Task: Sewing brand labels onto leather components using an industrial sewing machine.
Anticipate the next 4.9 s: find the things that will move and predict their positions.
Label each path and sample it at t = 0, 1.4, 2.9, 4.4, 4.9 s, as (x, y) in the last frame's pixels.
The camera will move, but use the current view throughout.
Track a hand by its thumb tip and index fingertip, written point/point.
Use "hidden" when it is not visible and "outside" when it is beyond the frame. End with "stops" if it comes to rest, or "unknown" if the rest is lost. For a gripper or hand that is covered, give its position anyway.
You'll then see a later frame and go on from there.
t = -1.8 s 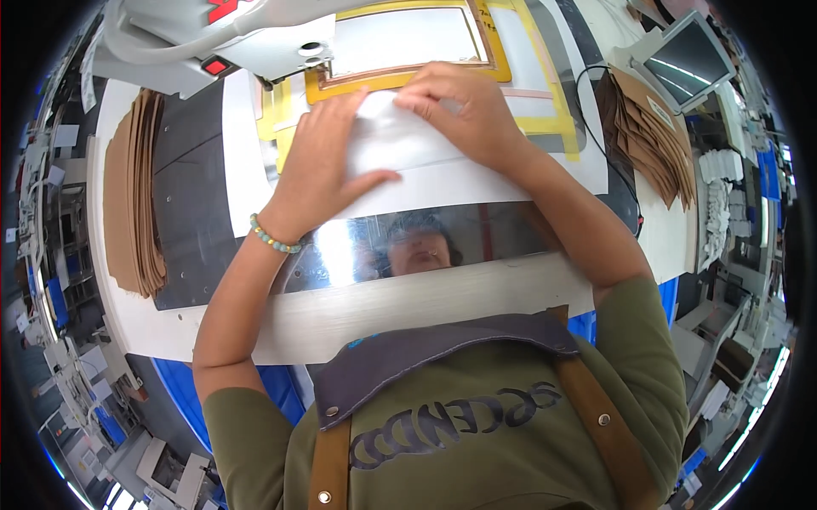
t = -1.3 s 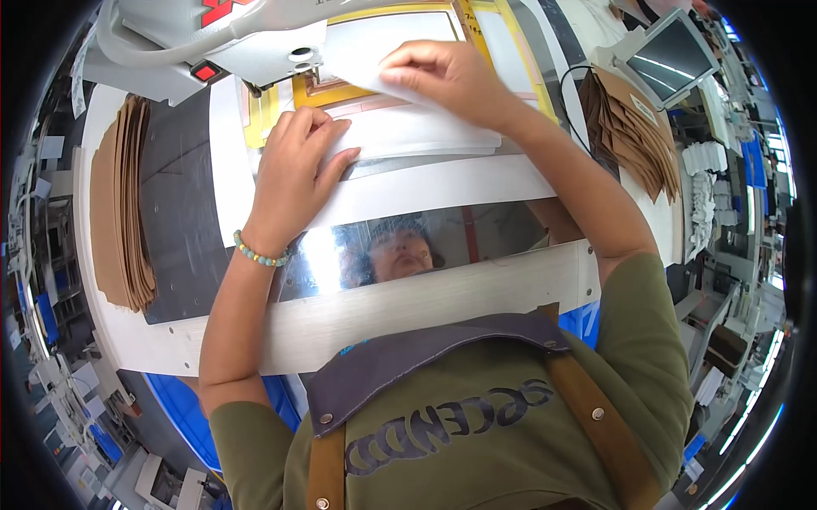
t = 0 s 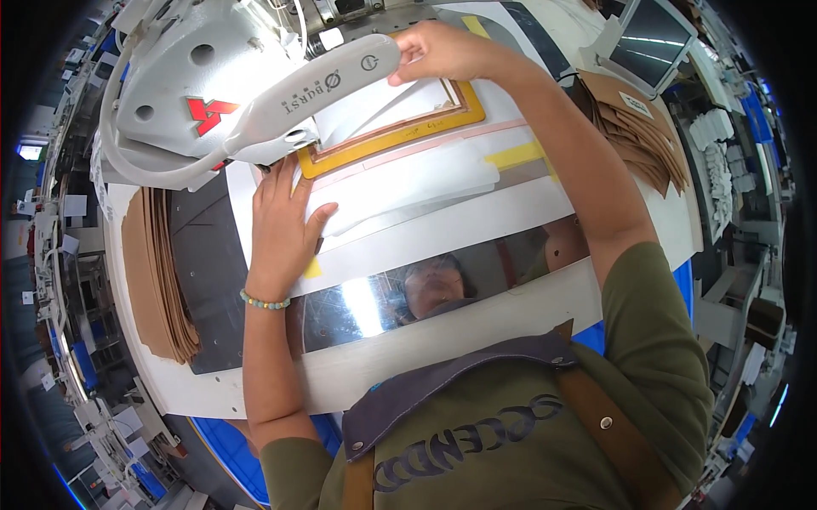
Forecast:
thin white backing sheet: (370, 107) (370, 106) (387, 100) (387, 100) hidden
large brown panel: (147, 274) (147, 274) (138, 277) (252, 206) (382, 109)
left hand: (332, 207)/(309, 166) (324, 201)/(304, 167) (133, 255)/(135, 254) (212, 302)/(209, 286) (277, 200)/(291, 174)
right hand: (396, 87)/(392, 83) (422, 75)/(425, 82) (443, 103)/(428, 104) (373, 185)/(378, 188) (516, 117)/(504, 105)

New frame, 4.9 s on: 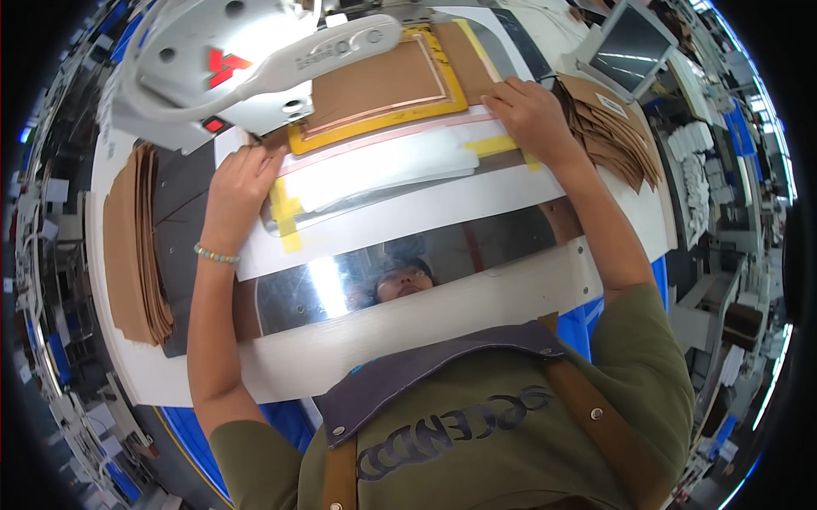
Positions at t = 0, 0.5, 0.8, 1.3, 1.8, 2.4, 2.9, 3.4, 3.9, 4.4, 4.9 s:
large brown panel: (377, 92) (395, 87) (373, 86) (362, 91) (402, 82) (444, 74) stops
brown pocket piece with brand label: (603, 108) (603, 108) (603, 108) (603, 108) (603, 108) (603, 108) (601, 108) (603, 75) (357, 80) (356, 91) (369, 92)
left hand: (264, 176)/(280, 151) (276, 200)/(274, 160) (284, 197)/(278, 154) (267, 197)/(262, 156) (267, 207)/(271, 165) (261, 204)/(263, 166) (202, 184)/(207, 158) (233, 175)/(241, 152) (270, 133)/(268, 122) (296, 132)/(311, 106) (234, 117)/(238, 107)
right hand: (500, 112)/(489, 100) (494, 143)/(494, 108) (499, 139)/(500, 106) (501, 141)/(497, 107) (493, 144)/(493, 110) (536, 107)/(534, 90) (608, 97)/(619, 103) (594, 66)/(602, 69) (359, 65)/(353, 67) (355, 92)/(346, 89) (351, 128)/(315, 135)

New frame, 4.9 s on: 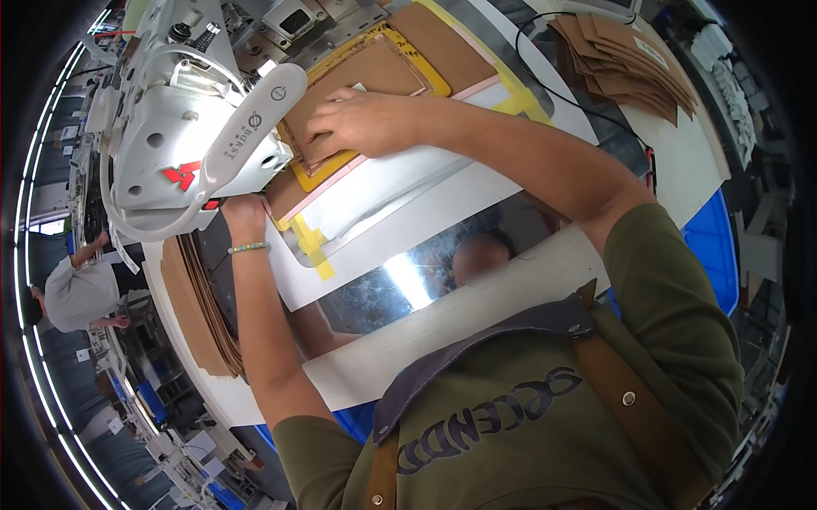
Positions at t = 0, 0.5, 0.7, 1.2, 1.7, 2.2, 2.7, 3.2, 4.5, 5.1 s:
brown pocket piece with brand label: (354, 102) (344, 101) (346, 99) (353, 93) (352, 109) (371, 143) (376, 149) stops
left hand: (242, 170)/(243, 158) (293, 149)/(292, 124) (292, 144)/(291, 123) (284, 161)/(279, 144) (277, 161)/(277, 145) (264, 200)/(266, 191) (308, 221)/(311, 201) (350, 207)/(349, 171) (368, 199)/(356, 163) (364, 200)/(351, 166)
right hand: (346, 146)/(315, 165) (340, 145)/(313, 165) (343, 143)/(316, 159) (338, 145)/(322, 156) (331, 150)/(315, 162) (338, 149)/(316, 156) (377, 139)/(357, 143) (449, 111)/(416, 98) (419, 129)/(394, 118) (384, 155)/(361, 143)

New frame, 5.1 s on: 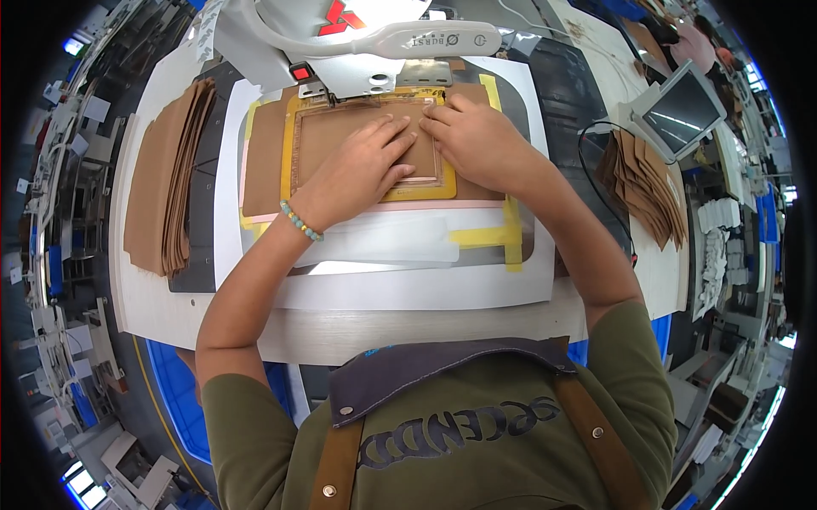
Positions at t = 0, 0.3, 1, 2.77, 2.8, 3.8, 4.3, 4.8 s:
large brown panel: (364, 143) (364, 143) (364, 143) (364, 143) (364, 143) (364, 143) (364, 143) (442, 91)
brown pocket piece with brand label: (364, 143) (364, 143) (364, 143) (364, 143) (364, 143) (364, 143) (364, 143) (444, 86)
left hand: (407, 169)/(414, 136) (395, 163)/(400, 131) (327, 169)/(340, 143) (360, 157)/(374, 129) (359, 154)/(372, 126) (230, 128)/(227, 109) (255, 123)/(257, 102) (332, 106)/(323, 99)
right hand: (443, 146)/(430, 125) (441, 154)/(432, 132) (454, 167)/(435, 150) (483, 118)/(468, 107) (482, 118)/(468, 107) (465, 133)/(450, 125) (450, 192)/(432, 157) (437, 173)/(435, 146)

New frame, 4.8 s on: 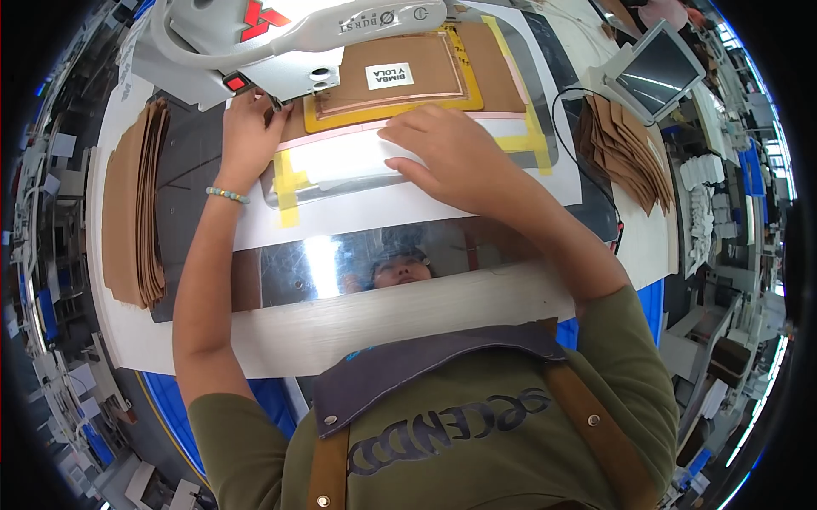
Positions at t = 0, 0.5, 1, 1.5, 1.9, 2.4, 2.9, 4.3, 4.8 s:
large brown panel: (389, 76) (336, 88) (136, 257) (221, 412) (217, 390) (210, 397) hidden hidden hidden
brown pocket piece with brand label: (388, 71) (348, 76) (130, 263) (231, 419) (236, 410) (223, 410) hidden hidden hidden
thin white backing sheet: (370, 159) (370, 159) (370, 159) (370, 159) (370, 159) (370, 159) (370, 159) (388, 76) (390, 77)
left hand: (282, 109)/(273, 103) (223, 120)/(219, 110) (83, 330)/(66, 311) (249, 460)/(239, 454) (205, 402)/(194, 406) (186, 415)/(185, 415) (156, 256)/(155, 237) (321, 160)/(311, 126) (322, 163)/(312, 128)
right hand: (398, 164)/(393, 136) (377, 160)/(379, 143) (392, 149)/(388, 138) (384, 155)/(380, 138) (387, 153)/(382, 139) (387, 150)/(386, 140) (382, 150)/(383, 143) (413, 60)/(416, 60) (460, 87)/(456, 89)

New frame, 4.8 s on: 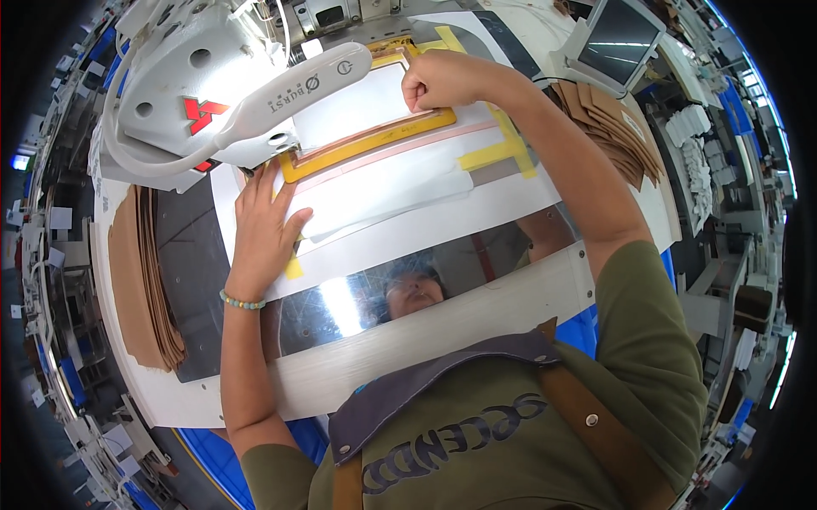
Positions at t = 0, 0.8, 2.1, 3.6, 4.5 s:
large brown panel: (130, 280) (130, 280) (127, 289) (196, 250) (338, 119)
left hand: (308, 210)/(292, 178) (310, 207)/(294, 175) (143, 239)/(135, 234) (200, 345)/(194, 333) (260, 208)/(267, 187)
right hand: (425, 107)/(422, 110) (382, 89)/(374, 91) (413, 93)/(395, 93) (297, 206)/(289, 207) (486, 122)/(482, 121)

